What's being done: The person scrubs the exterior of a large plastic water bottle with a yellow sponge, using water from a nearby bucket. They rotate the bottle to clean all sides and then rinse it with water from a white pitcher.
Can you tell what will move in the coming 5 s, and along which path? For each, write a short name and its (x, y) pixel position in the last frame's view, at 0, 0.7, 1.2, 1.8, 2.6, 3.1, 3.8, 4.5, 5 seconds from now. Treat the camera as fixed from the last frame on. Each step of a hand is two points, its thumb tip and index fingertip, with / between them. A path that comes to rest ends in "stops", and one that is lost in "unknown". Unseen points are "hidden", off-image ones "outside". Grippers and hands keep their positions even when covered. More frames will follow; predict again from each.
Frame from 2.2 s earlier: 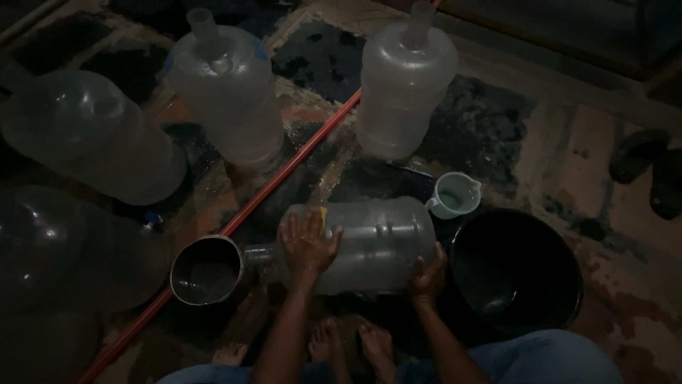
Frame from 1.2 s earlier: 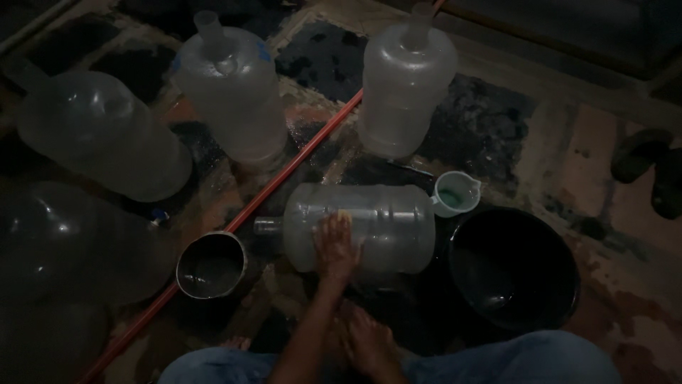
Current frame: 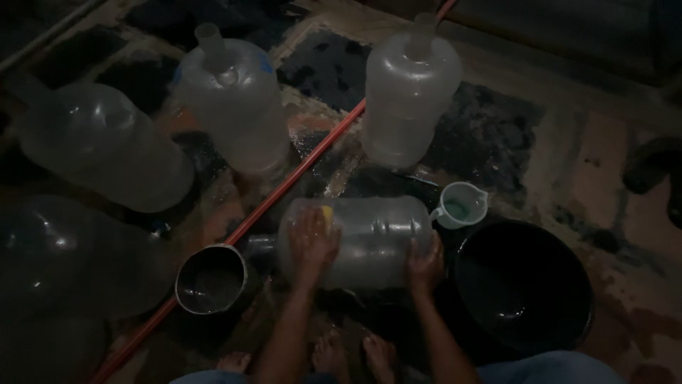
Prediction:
large clear plastic water bottle: (355, 242) (353, 249) (356, 242) (350, 250) (354, 251) (353, 255) (355, 257) (359, 257) (359, 261)
yellow sponge: (324, 217) (312, 222) (367, 237) (388, 222) (375, 230) (392, 222) (393, 224) (367, 229) (336, 233)
left hand: (339, 229)/(319, 209) (334, 232)/(312, 210) (378, 266)/(366, 240) (401, 241)/(386, 218) (363, 259)/(341, 217) (366, 265)/(337, 226) (366, 266)/(337, 227) (357, 264)/(342, 228) (355, 264)/(330, 230)
right hand: (412, 238)/(435, 230) (409, 263)/(433, 249) (412, 232)/(426, 226) (412, 268)/(431, 258) (371, 253)/(376, 232) (384, 236)/(397, 217) (385, 237)/(397, 218) (356, 251)/(368, 227) (327, 263)/(334, 236)

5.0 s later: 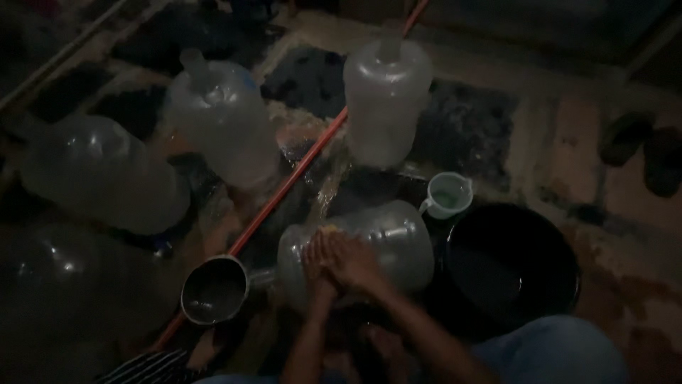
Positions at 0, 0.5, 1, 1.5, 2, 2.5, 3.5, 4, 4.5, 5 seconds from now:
large clear plastic water bottle: (355, 257) (355, 251) (354, 252) (357, 251) (362, 259) (362, 263) (357, 246) (356, 239) (353, 243) (346, 239)
yellow sponge: (330, 231) (323, 232) (321, 234) (390, 210) (348, 229) (305, 248) (371, 215) (429, 206) (463, 213) (505, 221)
white plastic pitcher: (449, 195) (449, 195) (449, 195) (449, 195) (449, 195) (449, 195) (449, 195) (449, 188) (441, 183) (379, 160)
left hand: (352, 261)/(324, 229) (356, 272)/(321, 238) (352, 267)/(323, 240) (359, 279)/(326, 262) (315, 272)/(296, 255) (331, 304)/(309, 299) (328, 298)/(302, 294) (360, 236)/(345, 220) (360, 238)/(341, 221) (364, 216)/(348, 204)
right hand: (324, 262)/(328, 234) (316, 264)/(324, 238) (313, 266)/(322, 240) (385, 230)/(389, 204) (319, 271)/(320, 242) (297, 285)/(303, 252) (377, 229)/(370, 219) (436, 187)/(428, 187) (444, 178)/(448, 175) (400, 155)/(393, 131)

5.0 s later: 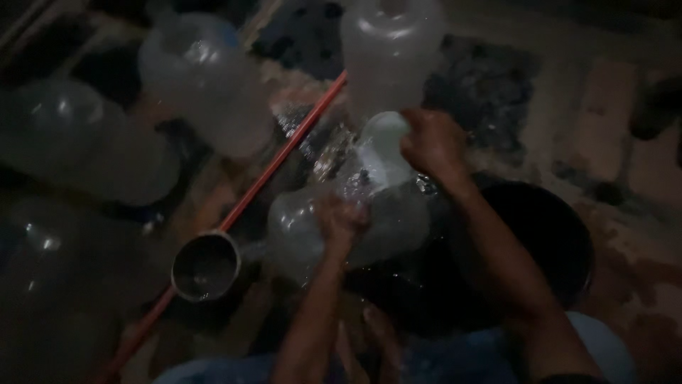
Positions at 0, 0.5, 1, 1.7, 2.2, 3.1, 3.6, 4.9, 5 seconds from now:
large clear plastic water bottle: (347, 226) (349, 220) (359, 224) (361, 238) (360, 237) (363, 233) (368, 230) (341, 211) (342, 210)
yellow sponge: (524, 214) (583, 230) (487, 214) (377, 197) (368, 202) (319, 231) (410, 188) hidden hidden
white plastic pitcher: (384, 149) (541, 219) (475, 243) stops
left hand: (367, 203)/(352, 189) (342, 205)/(323, 191) (334, 213)/(326, 196) (313, 236)/(303, 222) (312, 256)/(293, 243) (316, 266)/(287, 257) (321, 249)/(289, 241) (300, 199)/(274, 184) (300, 206)/(276, 193)
right hand: (410, 139)/(404, 112) (566, 220)/(576, 209) (346, 224)/(351, 208) (379, 215)/(388, 199) (367, 213)/(376, 195) (326, 237)/(323, 215) (409, 197)/(411, 180) (420, 201)/(428, 189) (397, 200)/(419, 185)

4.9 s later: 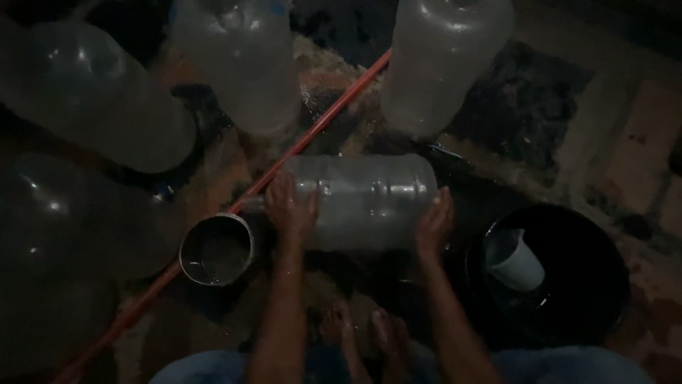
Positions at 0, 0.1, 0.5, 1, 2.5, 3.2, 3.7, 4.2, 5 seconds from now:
large clear plastic water bottle: (355, 203) (357, 202) (355, 209) (376, 217) (391, 230) (388, 240) (381, 238) (384, 229) (365, 186)
yellow sponge: hidden hidden (374, 178) (342, 197) hidden (323, 209) (456, 208) (416, 216) (381, 213)
left hand: (313, 187)/(288, 169) (313, 194)/(288, 178) (299, 224)/(278, 209) (329, 259)/(305, 248) (329, 261)/(306, 250) (324, 275)/(298, 263) (320, 283)/(295, 271) (287, 213)/(298, 213) (402, 147)/(369, 127)
right hand: (438, 199)/(445, 187) (415, 196)/(438, 182) (349, 199)/(350, 180) (325, 240)/(324, 208) (416, 203)/(434, 185) (313, 241)/(318, 210) (428, 224)/(454, 207) (406, 235)/(416, 216) (377, 229)/(386, 203)

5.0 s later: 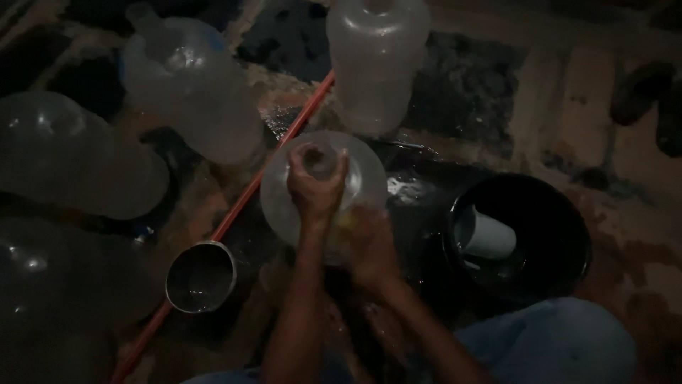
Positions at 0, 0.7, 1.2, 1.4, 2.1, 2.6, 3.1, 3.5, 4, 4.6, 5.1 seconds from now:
large clear plastic water bottle: (325, 199) (313, 229) (322, 240) (330, 219) (338, 219) (344, 222) (374, 209) (373, 203) (376, 193) (362, 207) (360, 206)
yellow sponge: (346, 222) (361, 204) (369, 194) (353, 167) hidden hidden hidden (581, 154) hidden hidden hidden
white plastic pitcher: (485, 235) (485, 235) (485, 235) (485, 235) (485, 235) (482, 239) (488, 236) (523, 158) (527, 33) (490, 249) (490, 249)
left hand: (350, 160)/(319, 147) (255, 211)/(230, 206) (264, 225)/(256, 212) (336, 198)/(315, 175) (308, 215)/(287, 190) (310, 203)/(283, 186) (393, 190)/(369, 169) (407, 169)/(386, 145) (446, 151)/(426, 127) (388, 163)/(373, 150) (393, 175)/(379, 158)
right hand: (345, 238)/(349, 212) (369, 200)/(371, 180) (375, 193)/(364, 187) (355, 170)/(350, 152) (379, 184)/(372, 164) (479, 218)/(500, 216) (492, 228)/(500, 213) (555, 161)/(568, 128) (497, 72)/(473, 46) (434, 159)/(432, 147) (390, 166)/(392, 142)

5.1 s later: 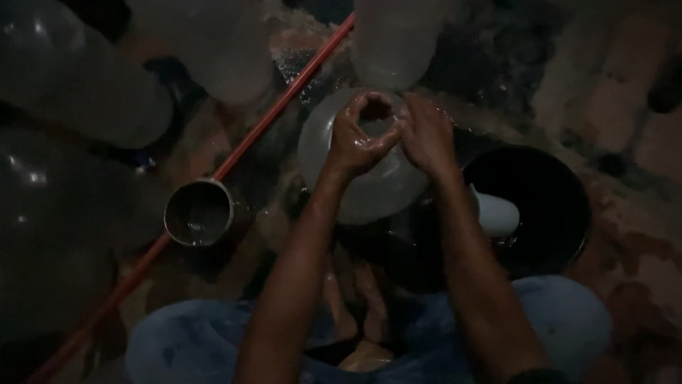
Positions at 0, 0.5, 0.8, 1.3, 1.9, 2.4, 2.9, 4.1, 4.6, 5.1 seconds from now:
large clear plastic water bottle: (362, 157) (367, 165) (325, 137) (382, 111) outside outside outside (342, 115) (351, 110) (357, 113)
yellow sponge: hidden (447, 169) hidden hidden hidden hidden hidden hidden (375, 7) (377, 20)
left hand: (402, 124)/(389, 105) (405, 127)/(389, 102) (305, 75)/(271, 45) (260, 34)/(245, 20) (350, 148)/(334, 100) (375, 123)/(359, 70) (363, 122)/(343, 70) (305, 111)/(277, 78) (313, 74)/(293, 38) (312, 69)/(305, 38)
right hand: (400, 118)/(405, 92) (461, 166)/(456, 157) (415, 170)/(394, 164) (531, 133)/(505, 126) outside (368, 82)/(354, 84) (351, 113)/(339, 113) (414, 78)/(406, 75) (372, 13)/(375, 5) (357, 60)/(361, 15)

